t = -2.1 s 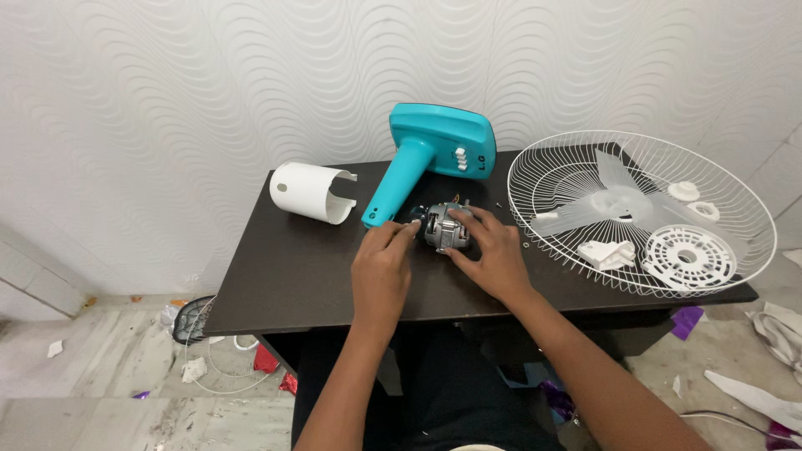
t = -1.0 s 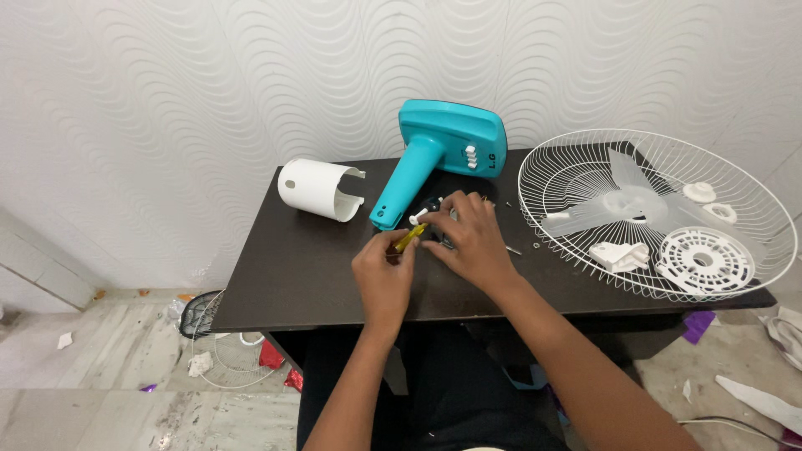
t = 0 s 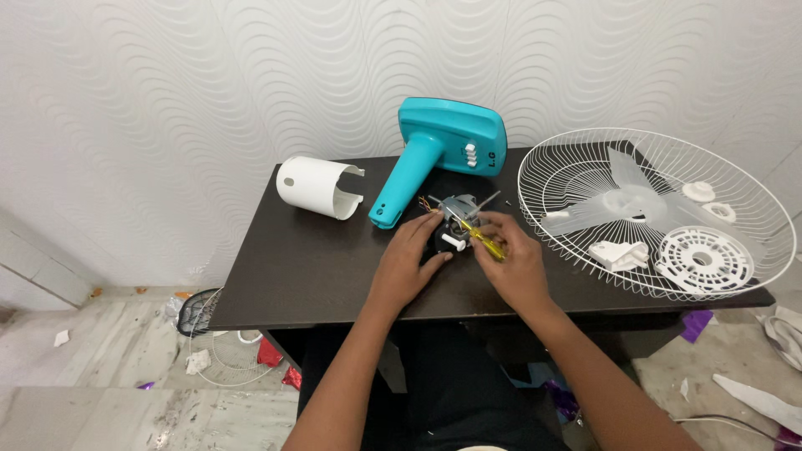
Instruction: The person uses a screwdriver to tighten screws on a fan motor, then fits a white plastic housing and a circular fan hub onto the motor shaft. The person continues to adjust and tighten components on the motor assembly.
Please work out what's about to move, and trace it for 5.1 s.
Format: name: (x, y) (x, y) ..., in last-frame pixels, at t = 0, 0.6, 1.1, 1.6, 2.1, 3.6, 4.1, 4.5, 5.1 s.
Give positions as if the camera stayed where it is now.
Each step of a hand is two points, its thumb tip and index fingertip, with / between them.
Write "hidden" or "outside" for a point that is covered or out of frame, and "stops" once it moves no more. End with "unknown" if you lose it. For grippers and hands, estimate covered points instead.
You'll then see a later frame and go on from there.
right hand: (473, 239)/(479, 216) (482, 246)/(476, 230) (482, 255)/(490, 233) (478, 254)/(488, 232) (473, 248)/(485, 226) (473, 245)/(486, 226) (476, 248)/(487, 226) (479, 246)/(489, 226) (480, 241)/(493, 232)

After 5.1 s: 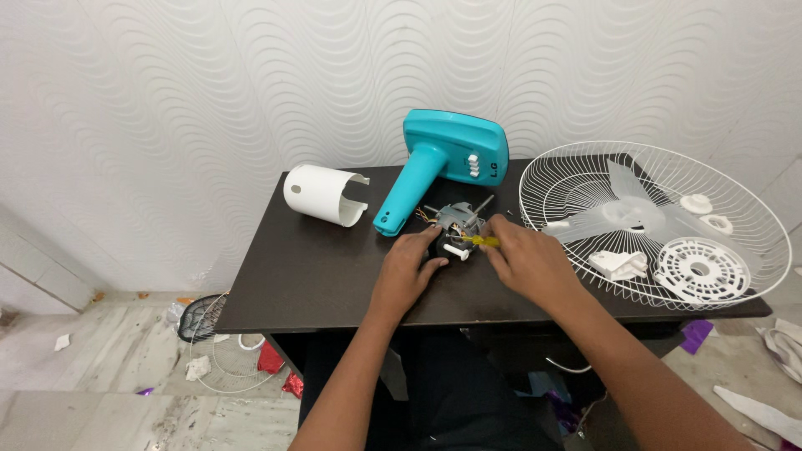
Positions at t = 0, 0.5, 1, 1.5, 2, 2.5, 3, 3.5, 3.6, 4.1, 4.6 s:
left hand: (447, 262)/(438, 226) (446, 262)/(437, 227) (451, 262)/(434, 225) (447, 273)/(433, 226) (443, 269)/(424, 215) (440, 271)/(420, 214) (442, 266)/(434, 220) stops

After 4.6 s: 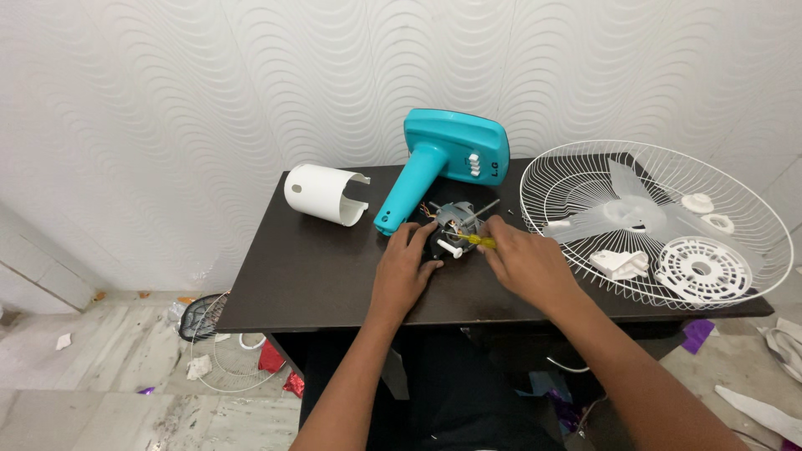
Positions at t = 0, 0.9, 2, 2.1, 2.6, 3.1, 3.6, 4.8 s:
yellow-handled screwdriver: (479, 239) (485, 239) (482, 260) (482, 260) (506, 234) (473, 239) (469, 237) (467, 234)
right hand: (480, 248)/(494, 239) (485, 244)/(493, 244) (483, 269)/(486, 255) (484, 271)/(482, 256) (505, 243)/(506, 231) (483, 248)/(473, 232) (492, 250)/(471, 236) (461, 241)/(489, 243)

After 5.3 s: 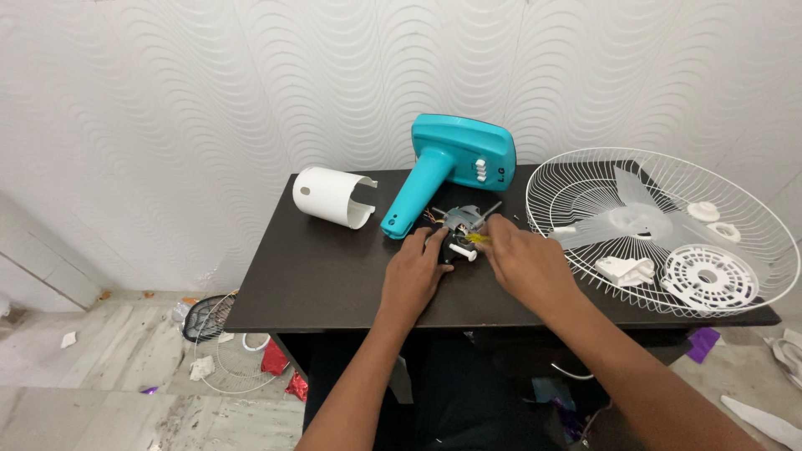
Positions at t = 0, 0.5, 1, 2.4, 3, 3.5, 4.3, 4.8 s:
yellow-handled screwdriver: (477, 238) (487, 246) (471, 251) (467, 254) (474, 250) (509, 263) (513, 269) (515, 268)
left hand: (452, 270)/(443, 227) (457, 275)/(445, 231) (449, 260)/(441, 236) (449, 260)/(442, 237) (449, 260)/(443, 237) (448, 259)/(438, 237) (441, 277)/(442, 220) (446, 269)/(426, 223)
right hand: (477, 246)/(496, 233) (482, 251)/(499, 235) (474, 263)/(486, 256) (468, 262)/(481, 256) (474, 262)/(487, 254) (509, 267)/(519, 251) (507, 277)/(515, 252) (503, 284)/(510, 248)

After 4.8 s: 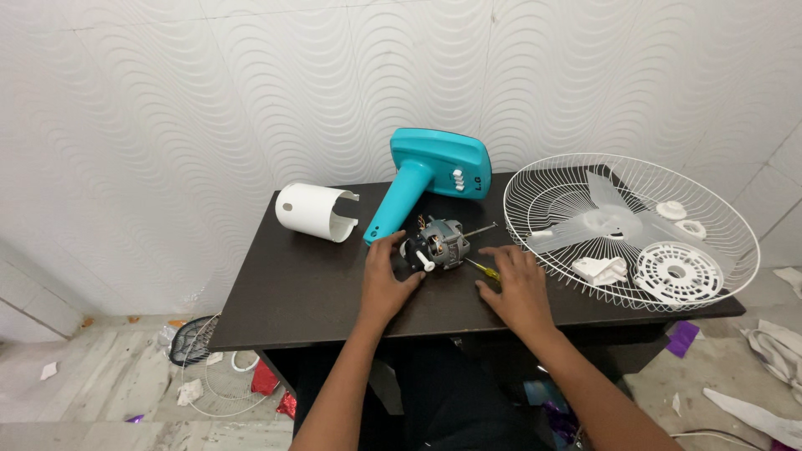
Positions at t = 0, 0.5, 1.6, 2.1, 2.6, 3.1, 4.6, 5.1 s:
grey metal fan motor: (439, 244) (436, 245) (434, 243) (434, 246) (433, 245) (433, 246) (429, 246) (420, 261)
white plastic motor housing: (316, 212) (316, 212) (316, 212) (316, 212) (320, 215) (318, 217) (340, 272) (342, 272)
left hand: (423, 276)/(402, 232) (420, 276)/(406, 241) (350, 252)/(325, 203) (354, 253)/(329, 205) (352, 252)/(341, 195) (318, 250)/(316, 195) (345, 311)/(311, 248) (350, 313)/(315, 249)
right hand: (480, 288)/(484, 253) (441, 276)/(451, 219) (440, 270)/(439, 221) (440, 272)/(442, 220) (440, 272)/(441, 220) (434, 274)/(439, 230) (434, 276)/(434, 230) (425, 288)/(423, 239)

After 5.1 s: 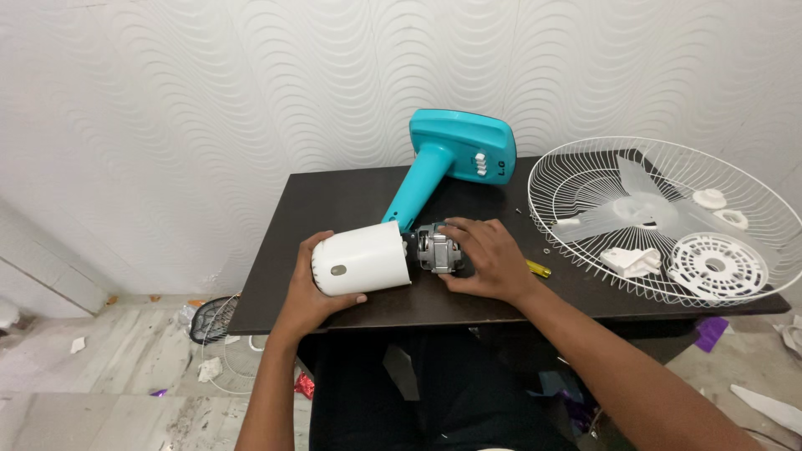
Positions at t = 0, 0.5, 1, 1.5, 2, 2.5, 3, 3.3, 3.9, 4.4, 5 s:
grey metal fan motor: (440, 249) (446, 220) (446, 255) (448, 256) (443, 252) (457, 255) (464, 252) (465, 253) (461, 269) (460, 277) (455, 273)
white plastic motor housing: (361, 259) (356, 255) (364, 260) (363, 259) (370, 263) (403, 263) (404, 263) (403, 263) (407, 270) (400, 273) (396, 273)
left hand: (367, 301)/(331, 235) (363, 296)/(324, 233) (366, 301)/(333, 236) (367, 299)/(332, 234) (369, 303)/(345, 238) (401, 305)/(377, 236) (402, 305)/(378, 237) (403, 306)/(378, 238) (404, 314)/(381, 242) (400, 314)/(375, 242) (393, 316)/(367, 248)
right hand: (444, 277)/(444, 227) (448, 230)/(449, 198) (445, 232)/(439, 230) (440, 270)/(446, 243) (446, 289)/(443, 232) (458, 289)/(446, 234) (471, 285)/(459, 225) (478, 288)/(462, 227) (476, 280)/(461, 248) (450, 316)/(455, 253) (458, 307)/(449, 253)

